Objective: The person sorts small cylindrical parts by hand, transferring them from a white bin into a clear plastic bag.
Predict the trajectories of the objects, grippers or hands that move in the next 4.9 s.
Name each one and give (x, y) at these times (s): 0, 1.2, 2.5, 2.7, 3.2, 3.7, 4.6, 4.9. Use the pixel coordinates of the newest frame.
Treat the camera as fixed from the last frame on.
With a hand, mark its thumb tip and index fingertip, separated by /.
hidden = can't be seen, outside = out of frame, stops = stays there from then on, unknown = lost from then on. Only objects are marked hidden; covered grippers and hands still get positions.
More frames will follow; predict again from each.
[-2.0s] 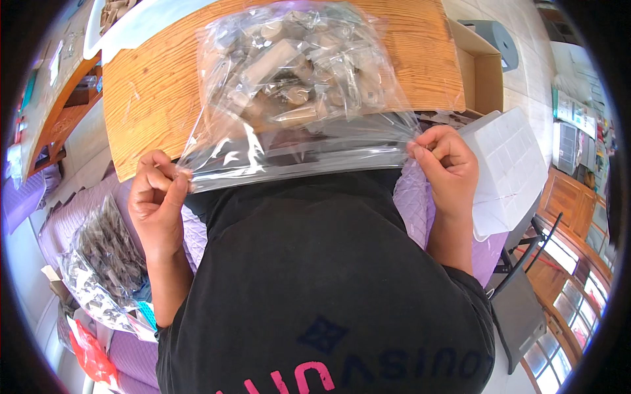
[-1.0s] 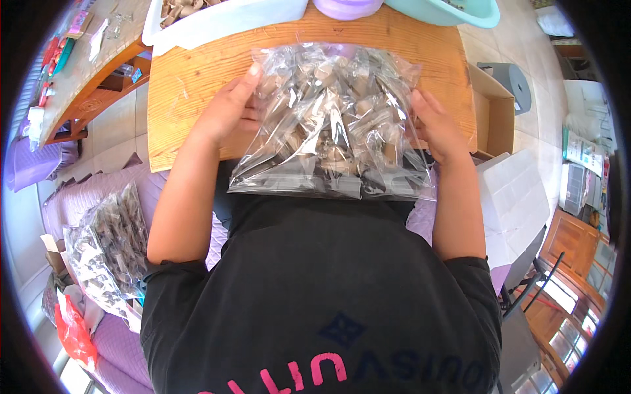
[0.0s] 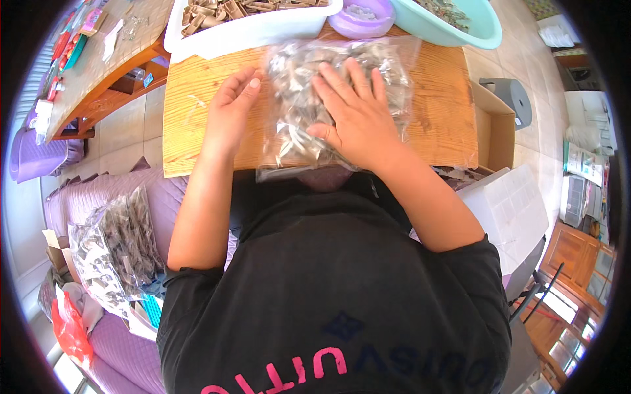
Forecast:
clear plastic bag of tan parts: (335, 103) (341, 97) (329, 109) (322, 107) (338, 106) (339, 108) (62, 294) (85, 284)
left hand: (254, 79)/(255, 69) (370, 132)/(366, 86) (263, 90)/(245, 72) (261, 102)/(238, 78) (272, 103)/(259, 101) (308, 94)/(309, 97) (57, 294)/(50, 275) (81, 288)/(78, 277)
right hand: (311, 125)/(320, 80) (414, 89)/(410, 79) (397, 96)/(407, 88) (369, 100)/(397, 73) (335, 132)/(353, 82) (344, 131)/(358, 86) (371, 138)/(356, 104) (355, 152)/(334, 128)

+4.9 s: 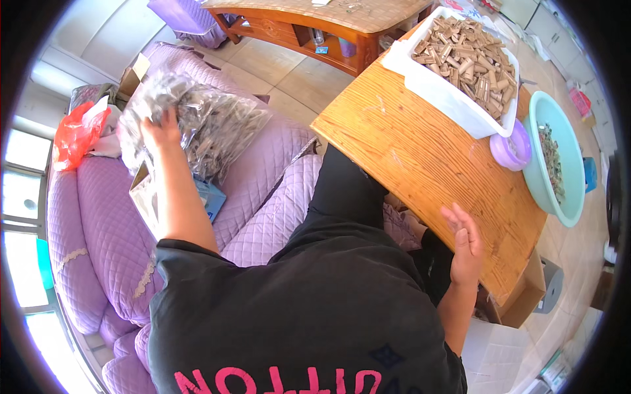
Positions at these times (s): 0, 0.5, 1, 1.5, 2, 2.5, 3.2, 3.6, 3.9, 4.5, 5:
clear plastic bag of tan parts: (163, 113) (180, 114) stops
empty white plastic bin: (493, 357) (493, 357) (493, 357) (493, 357) (493, 357) (493, 357) (545, 337) (538, 295) (525, 294) (528, 287) (533, 292)
left hand: (144, 115)/(149, 107) (161, 131)/(169, 122) (178, 120)/(201, 124) (416, 170)/(411, 134) (463, 206)/(471, 178) (440, 283)/(459, 284) (462, 278)/(474, 277) (458, 263)/(466, 264) (456, 267)/(464, 267) stops
right hand: (462, 228)/(456, 205) (436, 228)/(432, 213) (420, 234)/(419, 219) (489, 261)/(495, 254) (486, 298)/(495, 300) (454, 355)/(452, 345) (525, 348)/(533, 347) (501, 336)/(503, 328) (499, 333)/(502, 325) (497, 331)/(500, 323) (495, 334)/(493, 330)

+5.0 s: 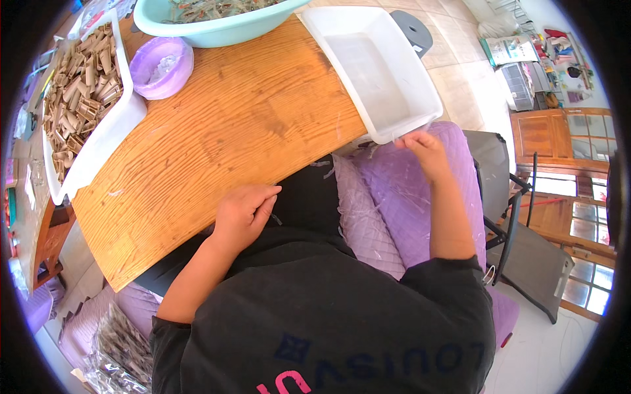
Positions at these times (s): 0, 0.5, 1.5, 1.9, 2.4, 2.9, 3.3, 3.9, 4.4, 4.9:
left hand: (273, 198)/(277, 191) (271, 198)/(275, 192) (272, 223)/(275, 216) (274, 244)/(272, 229) (219, 255)/(216, 236) (188, 271)/(187, 267) (186, 293)/(167, 284) outside outside outside
right hand: (406, 141)/(400, 140) (392, 126)/(378, 133) (374, 154)/(370, 162) (311, 199)/(306, 188) (271, 141)/(268, 113) (189, 205)/(177, 186) (189, 216)/(175, 199) (189, 206)/(180, 193) stops

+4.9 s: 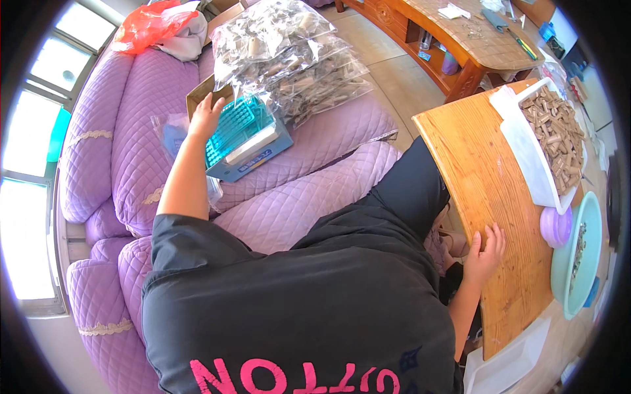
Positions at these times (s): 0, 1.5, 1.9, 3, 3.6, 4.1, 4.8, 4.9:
left hand: (218, 100)/(210, 95) (232, 110)/(231, 104) (229, 106)/(228, 103) (222, 110)/(220, 116) (222, 110)/(219, 117) (225, 116)/(222, 118) stops

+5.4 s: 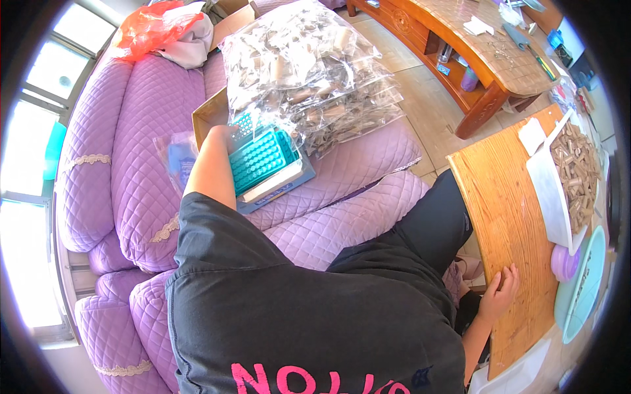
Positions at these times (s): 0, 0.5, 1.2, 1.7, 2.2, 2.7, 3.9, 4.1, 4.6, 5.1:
teal perforated tray: (244, 127) (247, 126) (250, 126) (248, 126) (249, 124) (246, 123) (239, 111) (223, 106) (192, 110) (320, 104)
left hand: (236, 131)/(232, 139) (243, 126)/(235, 141) (246, 128)/(238, 138) (242, 126)/(238, 137) (241, 121)/(239, 134) (243, 116)/(244, 122) (232, 109)/(238, 113) (212, 106)/(216, 108) (173, 117)/(177, 116) (292, 95)/(308, 93)

